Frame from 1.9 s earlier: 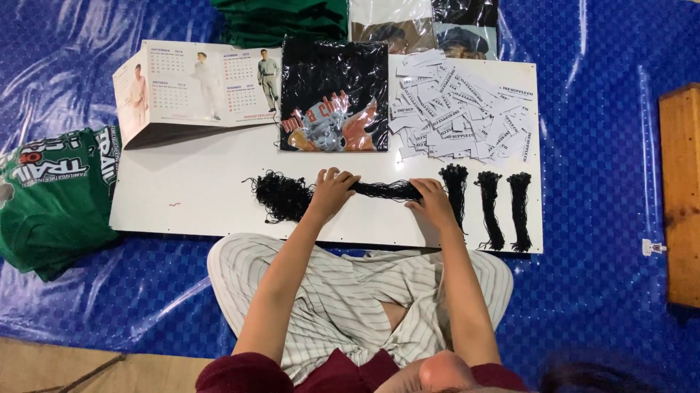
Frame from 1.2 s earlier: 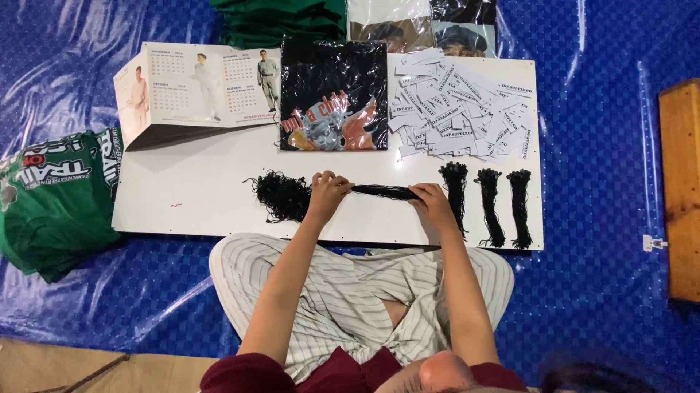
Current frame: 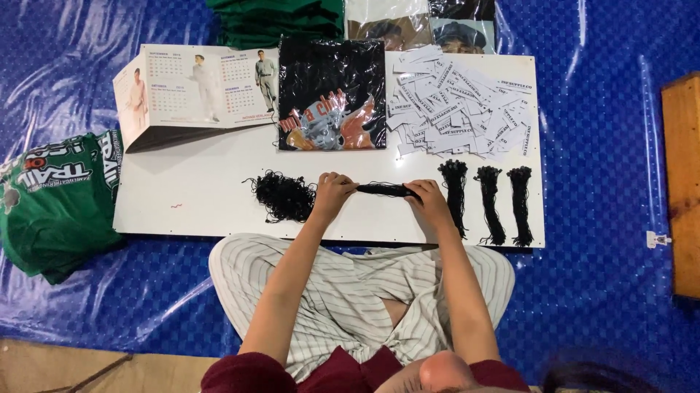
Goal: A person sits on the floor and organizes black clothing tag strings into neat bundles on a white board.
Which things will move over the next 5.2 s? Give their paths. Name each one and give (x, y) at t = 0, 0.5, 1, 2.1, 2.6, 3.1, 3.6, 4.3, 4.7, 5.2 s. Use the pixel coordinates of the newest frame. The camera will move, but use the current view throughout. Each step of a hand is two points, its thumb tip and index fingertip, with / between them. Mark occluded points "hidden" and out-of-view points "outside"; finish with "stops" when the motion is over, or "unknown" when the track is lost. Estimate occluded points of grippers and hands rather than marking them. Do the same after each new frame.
left hand: (355, 191)/(357, 187) (356, 189)/(357, 186) (352, 192)/(355, 181) (373, 203)/(361, 175) (372, 202)/(361, 176) (376, 197)/(372, 173) (382, 196)/(381, 186) (343, 193)/(342, 178) (348, 190)/(349, 175) (342, 193)/(340, 177)

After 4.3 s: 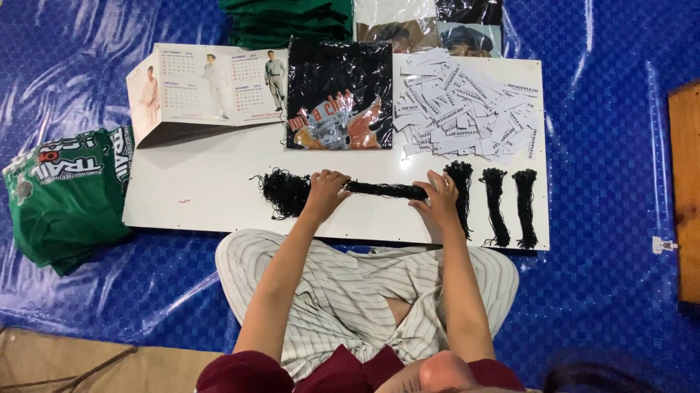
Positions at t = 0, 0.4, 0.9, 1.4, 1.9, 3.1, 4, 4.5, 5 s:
left hand: (349, 195)/(348, 180) (354, 192)/(355, 177) (348, 195)/(347, 178) (337, 189)/(336, 177) (314, 214)/(311, 210) (316, 204)/(313, 202) (349, 218)/(350, 216) (359, 226)/(359, 219) (357, 230)/(359, 225)
right hand: (407, 201)/(413, 183) (407, 203)/(415, 182) (407, 202)/(417, 181) (405, 204)/(418, 184) (391, 207)/(394, 193) (395, 206)/(394, 197) (386, 210)/(390, 200) (363, 225)/(362, 223) (362, 226)/(362, 226)

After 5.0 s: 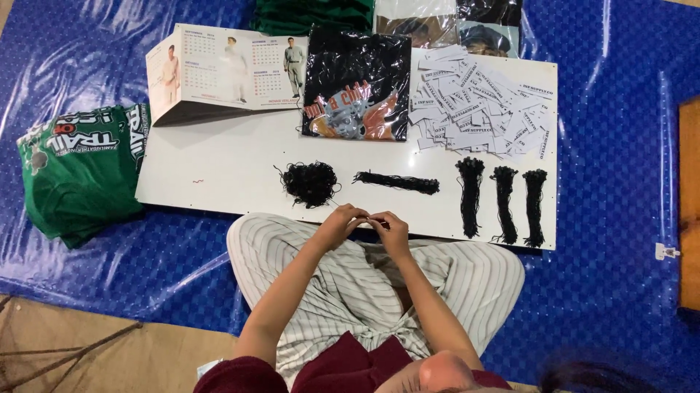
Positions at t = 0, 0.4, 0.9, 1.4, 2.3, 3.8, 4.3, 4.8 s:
single black tag string: (346, 207) (366, 205) (391, 196) (397, 192) hidden hidden hidden hidden
left hand: (365, 222)/(367, 217) (329, 203)/(334, 194) (356, 200)/(354, 196) (366, 186)/(364, 184) (343, 192)/(342, 185) (315, 212)/(314, 210) (355, 211)/(355, 209) (362, 221)/(368, 219)
right hand: (370, 218)/(370, 218) (396, 211)/(398, 213) (426, 197)/(430, 198) (429, 197)/(435, 192) (430, 194)/(445, 187) (433, 202)/(446, 190) (395, 209)/(399, 197) (369, 217)/(370, 212)

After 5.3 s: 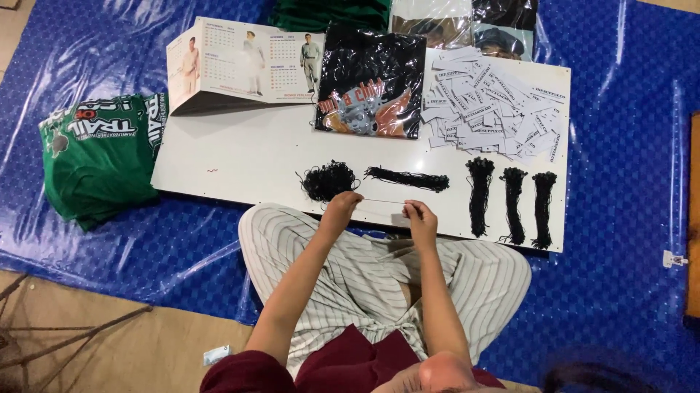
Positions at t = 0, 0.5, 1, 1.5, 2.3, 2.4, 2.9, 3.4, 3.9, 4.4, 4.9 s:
tangled pile of black tag strings: (328, 181) (326, 180) (325, 183) (325, 183) (325, 183) (325, 183) (325, 183) (325, 183) (325, 183) (329, 181) (330, 167)
single black tag string: (382, 201) (378, 205) (377, 219) (403, 216) (414, 200) (412, 194) (407, 189) (407, 190) (406, 190) hidden hidden
left hand: (357, 202)/(362, 199) (341, 196)/(343, 194) (383, 229)/(385, 201) (384, 216)/(384, 213) (380, 206)/(387, 205) (376, 199)/(382, 197) (373, 188)/(376, 185) (374, 188)/(378, 184) (374, 185)/(372, 182) (350, 204)/(343, 184) (313, 177)/(312, 166)
right hand: (408, 204)/(405, 202) (414, 212)/(409, 212) (391, 215)/(389, 213) (429, 208)/(425, 205) (445, 199)/(443, 196) (443, 196)/(442, 193) (437, 196)/(440, 196) (436, 198)/(440, 198) stops

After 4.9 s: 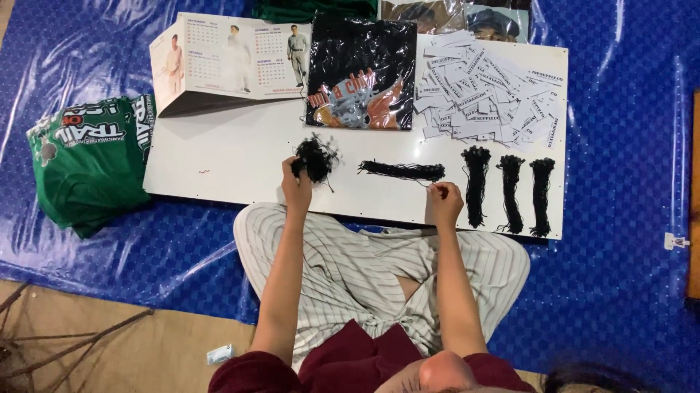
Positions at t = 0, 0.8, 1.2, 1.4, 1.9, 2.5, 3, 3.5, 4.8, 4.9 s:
tangled pile of black tag strings: (314, 159) (304, 163) (310, 165) (310, 165) (310, 165) (310, 165) (318, 171) (303, 171) stops
single black tag string: hidden hidden hidden hidden (349, 188) (390, 191) (381, 200) (368, 197) (356, 198) (355, 197)
left hand: (300, 169)/(298, 158) (327, 174)/(331, 168) (351, 168)/(348, 171) (373, 195)/(374, 193) (383, 203)/(384, 198) (356, 182)/(357, 181) (346, 195)/(346, 193) (322, 185)/(321, 183) (324, 179)/(326, 176) (324, 179)/(325, 176)
right hand: (429, 185)/(436, 187) (430, 186)/(436, 186) (432, 186)/(438, 186) (433, 186)/(437, 186) (388, 202)/(386, 200) (424, 198)/(422, 199) (419, 205)/(418, 207) (406, 209)/(405, 211) (382, 207)/(381, 205) (379, 207)/(379, 205)

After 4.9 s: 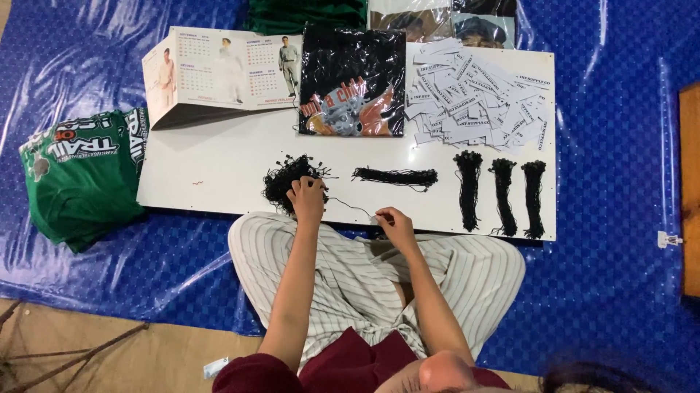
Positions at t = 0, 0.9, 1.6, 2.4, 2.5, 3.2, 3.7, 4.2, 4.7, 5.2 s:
tangled pile of black tag strings: (294, 183) (298, 188) (298, 188) (298, 188) (298, 188) (297, 191) (289, 161) (312, 181) (303, 167) (304, 174)
single black tag string: (352, 207) (362, 201) (363, 206) (396, 189) (396, 190) hidden hidden hidden hidden hidden
left hand: (320, 190)/(321, 187) (363, 206)/(366, 202) (331, 196)/(330, 195) (361, 189)/(356, 189) (362, 189)/(357, 188) (322, 198)/(309, 177) (278, 174)/(269, 166) (319, 188)/(316, 183) (301, 177)/(295, 176) (305, 174)/(300, 174)
right hand: (376, 216)/(376, 214) (365, 204)/(365, 199) (394, 215)/(392, 214) (431, 195)/(432, 193) (430, 195)/(432, 194) (434, 197)/(437, 196) stops

